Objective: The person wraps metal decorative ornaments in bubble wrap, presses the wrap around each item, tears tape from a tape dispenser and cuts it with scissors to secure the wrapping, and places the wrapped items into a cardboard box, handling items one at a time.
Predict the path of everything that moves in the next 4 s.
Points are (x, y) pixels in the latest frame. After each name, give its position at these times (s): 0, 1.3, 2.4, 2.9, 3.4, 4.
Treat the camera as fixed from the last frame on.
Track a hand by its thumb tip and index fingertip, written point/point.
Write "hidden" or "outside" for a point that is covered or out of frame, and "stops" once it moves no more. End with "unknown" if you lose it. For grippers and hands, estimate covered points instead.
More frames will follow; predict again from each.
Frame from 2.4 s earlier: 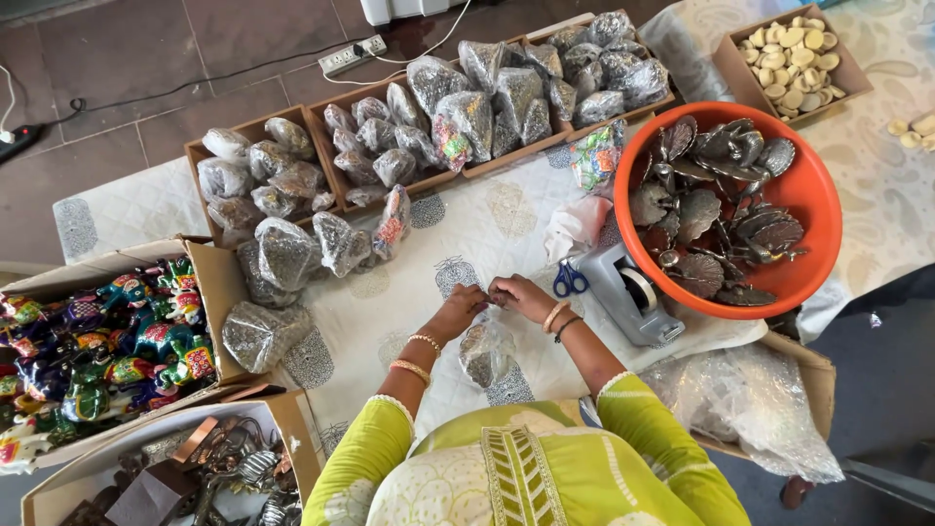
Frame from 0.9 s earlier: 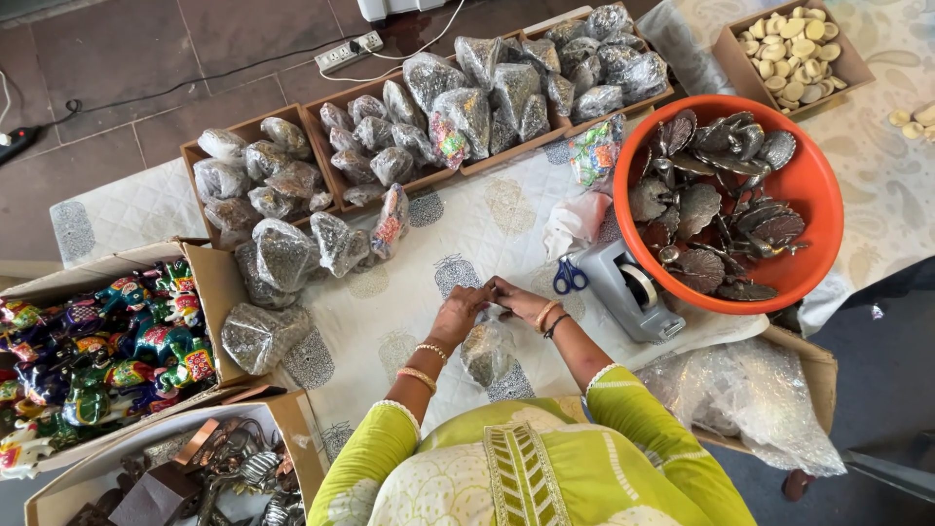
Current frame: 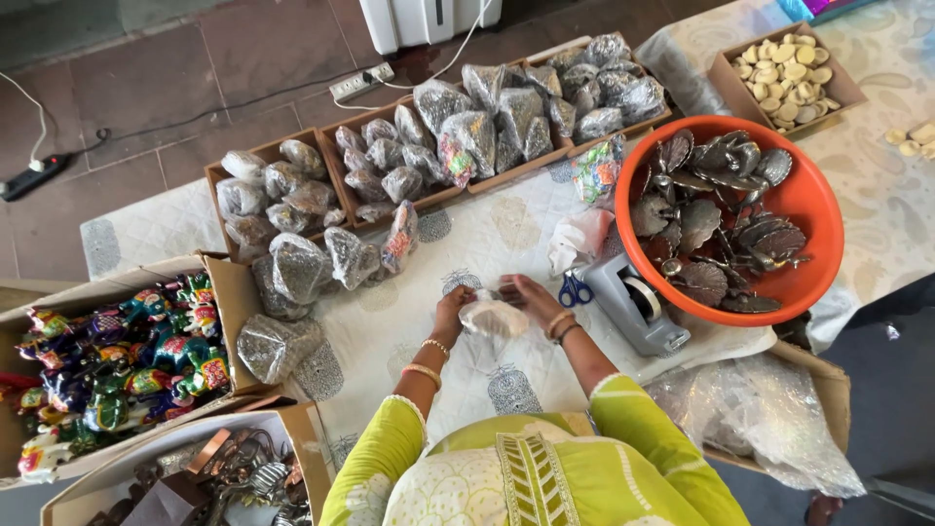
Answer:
bubble-wrapped metal ornament: (489, 326) (473, 317) (340, 322) (330, 309) (329, 309) (321, 306)
left hand: (474, 296)/(475, 293) (425, 324)/(433, 310) (363, 329)/(334, 293) (356, 303)/(310, 272) (349, 316)/(314, 277) (369, 316)/(342, 281)
right hand: (512, 279)/(501, 280) (502, 325)/(494, 315) (473, 341)/(465, 319) (483, 349)/(470, 326) (483, 349)/(471, 327) (486, 357)/(479, 328)

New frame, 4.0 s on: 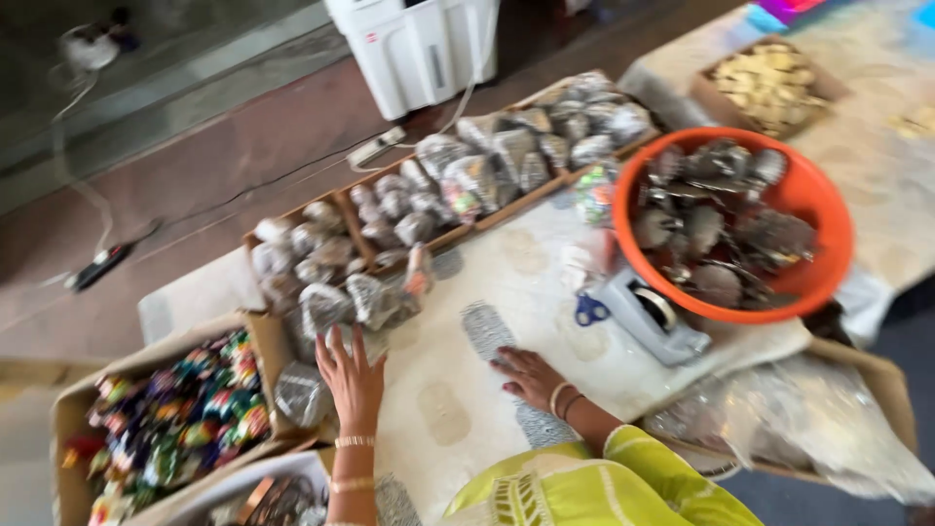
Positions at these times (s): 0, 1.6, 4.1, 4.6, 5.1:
clear bubble wrap sheet: hidden hidden hidden (793, 404) (910, 367)
left hand: (384, 355)/(355, 325) (515, 405)/(511, 369) unknown
right hand: (503, 387)/(493, 359) (751, 372)/(741, 390) (708, 365)/(707, 357) (794, 404)/(817, 408) outside

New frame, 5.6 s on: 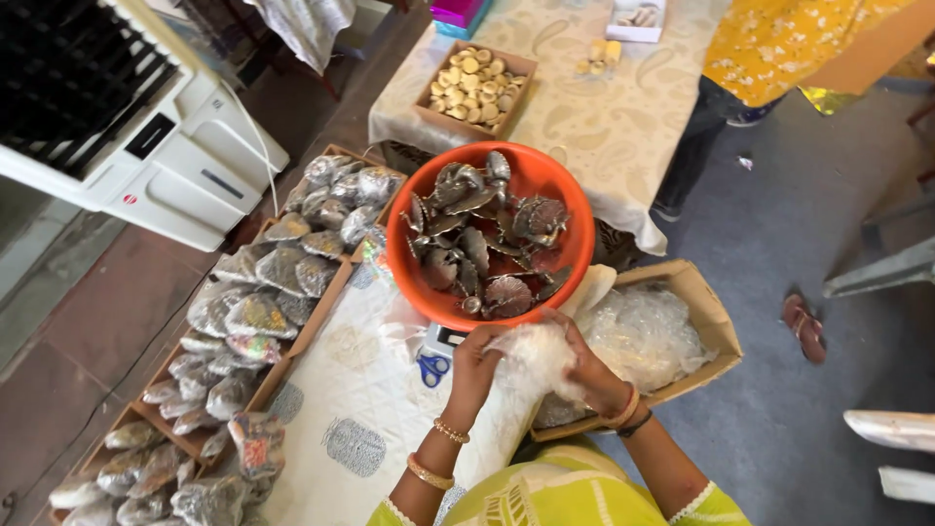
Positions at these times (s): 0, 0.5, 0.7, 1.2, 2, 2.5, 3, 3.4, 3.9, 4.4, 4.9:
clear bubble wrap sheet: (536, 358) (505, 354) (501, 355) (487, 372) (463, 375) (439, 404) (412, 431) (411, 446) (420, 438) (425, 422) (434, 429)
left hand: (503, 353)/(501, 324) (465, 358)/(478, 384) (455, 362)/(477, 395) (456, 380)/(446, 358) (449, 382)/(431, 361) (429, 404)/(414, 402) (385, 437)/(374, 426) (384, 433)/(380, 408) (382, 415)/(385, 413) (398, 416)/(400, 410) (382, 415)/(378, 413)
right hand: (560, 369)/(545, 310) (564, 325)/(540, 312) (511, 359)/(519, 325) (502, 379)/(482, 343) (484, 371)/(475, 344) (455, 386)/(438, 376) (426, 406)/(415, 384) (414, 434)/(406, 399) (440, 422)/(414, 394) (438, 386)/(432, 392) (470, 355)/(456, 365)

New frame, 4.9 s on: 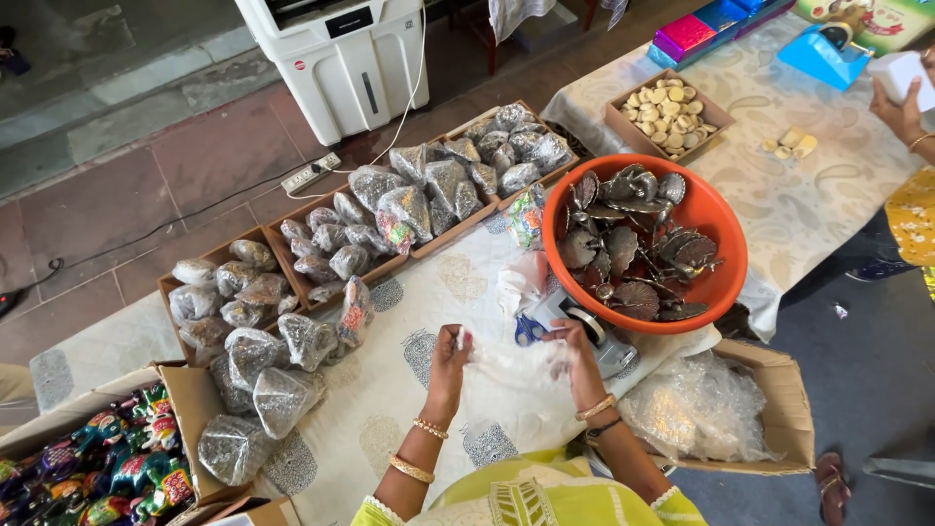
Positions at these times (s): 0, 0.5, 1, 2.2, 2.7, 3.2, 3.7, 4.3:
clear bubble wrap sheet: (514, 373) (503, 369) (515, 388) (511, 382) (501, 369) (493, 395) (487, 398) (497, 387)
left hand: (469, 340)/(468, 336) (448, 339)/(445, 331) (482, 376)/(475, 361) (480, 374)/(481, 370) (466, 358)/(465, 358) (471, 364)/(464, 353) (452, 354)/(442, 350) (488, 408)/(466, 355)
right hand: (580, 323)/(557, 327) (578, 328)/(553, 318) (538, 338)/(542, 338) (532, 359)/(538, 358) (519, 329)/(520, 321) (500, 382)/(495, 350) (497, 384)/(490, 349) (510, 354)/(508, 336)

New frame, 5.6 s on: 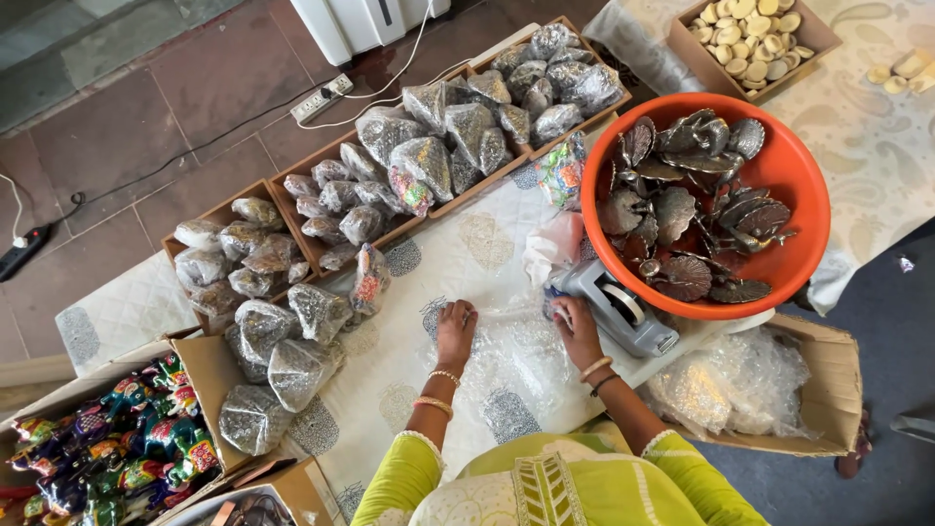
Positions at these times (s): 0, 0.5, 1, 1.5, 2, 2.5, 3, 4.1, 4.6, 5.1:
clear bubble wrap sheet: (511, 355) (508, 352) (515, 343) (521, 352) (525, 351) (533, 357) (538, 350) (515, 324) (503, 335) (471, 373)
left hand: (475, 315)/(472, 312) (519, 370)/(497, 325) (500, 337)/(487, 316) (502, 288)/(496, 288) (496, 299)/(473, 276) (527, 390)/(518, 341) (512, 298)/(536, 275) (516, 374)/(500, 323) (471, 386)/(481, 374) (442, 320)/(441, 322)
right hand: (555, 314)/(552, 304) (547, 328)/(560, 308) (554, 324)/(557, 308) (553, 329)/(556, 311) (561, 318)/(556, 313) (583, 310)/(573, 301) (563, 310)/(561, 298) (534, 357)/(531, 314) (562, 361)/(542, 336) (540, 336)/(529, 330)

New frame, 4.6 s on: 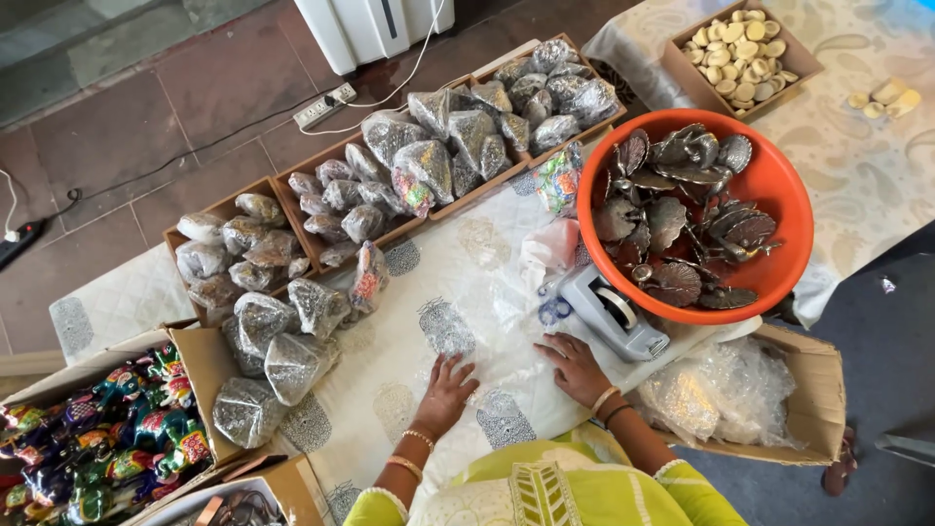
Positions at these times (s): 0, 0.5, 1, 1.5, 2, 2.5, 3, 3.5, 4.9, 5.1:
clear bubble wrap sheet: (500, 339) (470, 373) (499, 345) (540, 338) (537, 329) stops
left hand: (465, 395)/(475, 383) (440, 325)/(439, 327) (510, 372)/(487, 333) (489, 352)/(474, 320) (491, 360)/(478, 325) (496, 356)/(486, 322) unknown
right hand: (555, 372)/(536, 346) (535, 346)/(524, 341) (527, 326)/(533, 325) (547, 371)/(549, 349) (691, 395)/(700, 392) (727, 361)/(733, 359) (727, 199)/(734, 190) (685, 202)/(685, 191) (681, 286)/(694, 271) (690, 254)/(696, 255)

